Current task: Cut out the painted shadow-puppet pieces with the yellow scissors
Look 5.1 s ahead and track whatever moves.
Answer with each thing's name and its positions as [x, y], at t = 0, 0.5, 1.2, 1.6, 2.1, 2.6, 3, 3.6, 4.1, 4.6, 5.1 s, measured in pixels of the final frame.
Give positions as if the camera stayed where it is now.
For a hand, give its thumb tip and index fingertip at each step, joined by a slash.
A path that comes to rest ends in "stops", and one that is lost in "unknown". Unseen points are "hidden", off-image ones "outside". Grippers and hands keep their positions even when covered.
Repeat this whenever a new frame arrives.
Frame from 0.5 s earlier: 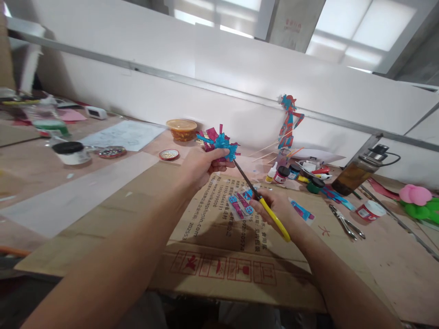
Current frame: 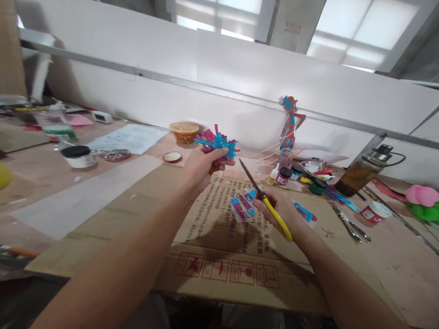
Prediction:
left hand: [233, 150]/[225, 152] [233, 153]/[227, 154] [236, 153]/[227, 155] [236, 154]/[228, 155] [235, 155]/[229, 155] [235, 155]/[229, 155] [235, 155]/[230, 155] [234, 158]/[229, 158] stops

